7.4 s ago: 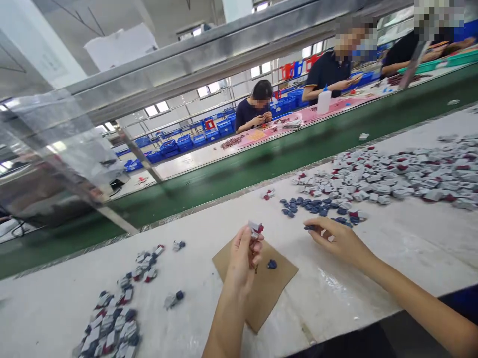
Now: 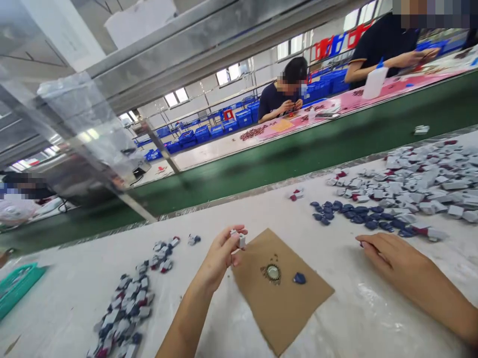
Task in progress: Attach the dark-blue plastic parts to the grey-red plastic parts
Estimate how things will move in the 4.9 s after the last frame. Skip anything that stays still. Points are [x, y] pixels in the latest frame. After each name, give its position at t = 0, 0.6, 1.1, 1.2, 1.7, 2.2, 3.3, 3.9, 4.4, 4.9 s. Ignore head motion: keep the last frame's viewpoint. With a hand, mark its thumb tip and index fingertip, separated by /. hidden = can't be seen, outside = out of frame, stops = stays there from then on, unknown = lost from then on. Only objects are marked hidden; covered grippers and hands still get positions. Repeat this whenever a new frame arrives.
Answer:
grey-red plastic part: [238, 239] [231, 287] [228, 283] [235, 276] [229, 275] [231, 278] [242, 291] [253, 290] [185, 287] [185, 289]
dark-blue plastic part: [363, 244] [279, 266] [280, 263] [279, 266] [277, 271] [277, 274] [267, 284] [273, 291] hidden hidden
dark-blue plastic part: hidden [377, 253] [377, 253] [377, 253] [377, 253] [377, 253] [377, 253] [377, 253] [404, 247] [355, 211]
left hand: [238, 231]/[244, 227] [235, 288]/[233, 276] [222, 277]/[232, 272] [232, 280]/[231, 270] [228, 277]/[228, 272] [230, 279]/[223, 270] [251, 296]/[245, 289] [263, 297]/[255, 296] [194, 290]/[186, 279] unknown
right hand: [361, 242]/[356, 241] [271, 269]/[265, 264] [276, 264]/[269, 263] [277, 264]/[267, 263] [279, 266]/[268, 270] [274, 266]/[268, 271] [255, 285]/[255, 283] [260, 287]/[259, 294] [395, 249]/[398, 238] [356, 214]/[345, 211]

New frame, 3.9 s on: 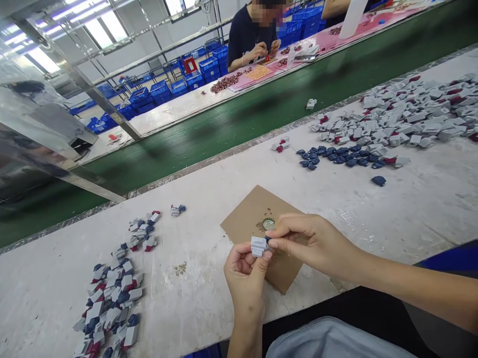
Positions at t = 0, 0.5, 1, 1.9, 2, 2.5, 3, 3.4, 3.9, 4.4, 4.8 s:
grey-red plastic part: [258, 246] [178, 262] [178, 263] stops
dark-blue plastic part: [269, 241] hidden hidden [172, 263] stops
grey-red plastic part: [311, 103] [311, 103] [311, 103] [261, 161] [253, 198] [237, 257] [245, 260] [261, 254] [254, 252] [259, 248] [276, 252]
dark-blue plastic part: [379, 180] [382, 177] [344, 151] [337, 169] [316, 199] [269, 228] [268, 226] [269, 223] [277, 234] [281, 241] [282, 234]
left hand: [271, 250]/[260, 250] [189, 262]/[178, 254] unknown
right hand: [268, 241]/[267, 248] [376, 180]/[376, 170] [344, 154]/[333, 153] [332, 172]/[326, 170] [315, 200]/[306, 198] [275, 220]/[269, 221] [271, 227]/[273, 226] [272, 227]/[272, 226] [272, 232]/[280, 242] [282, 243]/[276, 243] [291, 239]/[281, 244]

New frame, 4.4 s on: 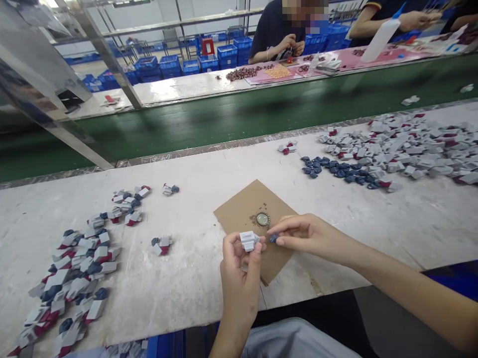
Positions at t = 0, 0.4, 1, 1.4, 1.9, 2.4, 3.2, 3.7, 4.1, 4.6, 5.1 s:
grey-red plastic part: [249, 241] [266, 246] [277, 249] [266, 240] [261, 238] [261, 239] [241, 236] [253, 236] [253, 239] [261, 245] [266, 252]
dark-blue plastic part: [273, 238] [274, 232] [275, 225] stops
dark-blue plastic part: hidden hidden hidden hidden [363, 172] [359, 179] [260, 213] [258, 215] [264, 225] [270, 234] [278, 247]
left hand: [256, 240]/[248, 237] [268, 251]/[264, 242] [273, 256]/[271, 238] [272, 243]/[262, 240] [265, 240]/[258, 240] [265, 241]/[258, 240] [249, 237]/[245, 237] [260, 239]/[258, 238] [263, 244]/[258, 238] [269, 255]/[264, 244] [273, 263]/[270, 258]
right hand: [275, 239]/[268, 238] [282, 238]/[271, 240] [287, 239]/[275, 218] [345, 180]/[344, 189] [350, 173]/[360, 176] [350, 179]/[348, 173] [269, 214]/[258, 212] [273, 220]/[266, 226] [272, 231]/[264, 228] [280, 239]/[272, 246] [278, 253]/[273, 258]

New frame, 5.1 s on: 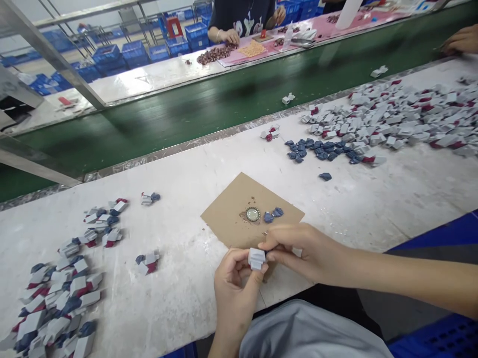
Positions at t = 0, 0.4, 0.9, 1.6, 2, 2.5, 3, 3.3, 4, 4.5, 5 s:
grey-red plastic part: [256, 259] [199, 282] [151, 258] [141, 249] stops
dark-blue plastic part: [267, 256] [212, 274] [174, 262] [131, 248] stops
grey-red plastic part: [288, 97] [288, 97] [288, 97] [288, 97] [288, 97] [288, 97] [228, 112] [228, 137] [228, 258] [226, 260] [247, 253]
dark-blue plastic part: [325, 176] [325, 176] [325, 176] [325, 176] [325, 176] [325, 176] [326, 175] [332, 166] [254, 218] [260, 210] [281, 227]
left hand: [267, 264]/[263, 260] [213, 277]/[207, 263] [155, 267]/[155, 257] [274, 215]/[273, 199] [285, 213]/[289, 205] [283, 212]/[280, 191] [232, 116]/[225, 106] [216, 111]/[219, 117] [240, 250]/[238, 249] [232, 248]/[239, 249] [257, 249]/[247, 237]
right hand: [270, 255]/[266, 261] [319, 219]/[327, 225] [347, 178]/[347, 183] [329, 176]/[325, 168] [309, 212]/[300, 202] [304, 208]/[295, 205] [333, 172]/[322, 170] [337, 169]/[326, 167] [253, 218]/[261, 223] [253, 212]/[255, 216] [281, 225]/[270, 226]

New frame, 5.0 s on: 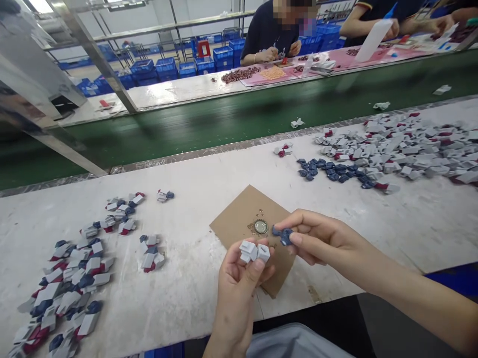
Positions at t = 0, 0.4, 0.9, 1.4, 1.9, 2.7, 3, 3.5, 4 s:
grey-red plastic part: [254, 253] [262, 264] [273, 258] [271, 256] [262, 243] [257, 239] [267, 255] [276, 259] [176, 235]
dark-blue plastic part: [287, 237] [300, 236] [298, 244] [289, 241] [283, 253] [299, 252] [292, 247] [286, 246] [181, 228]
left hand: [263, 252]/[254, 242] [264, 266]/[263, 245] [277, 265]/[254, 240] [278, 264]/[266, 252] [261, 256]/[250, 248] [265, 254]/[248, 245] [275, 261]/[252, 243] [284, 264]/[267, 253] [192, 250]/[196, 229]
right hand: [288, 233]/[277, 233] [302, 239]/[296, 234] [301, 250]/[292, 242] [295, 251]/[292, 250] [296, 264]/[287, 267] [305, 264]/[304, 261] [293, 246]/[286, 251] [287, 250]/[285, 258] [325, 190]/[322, 175]

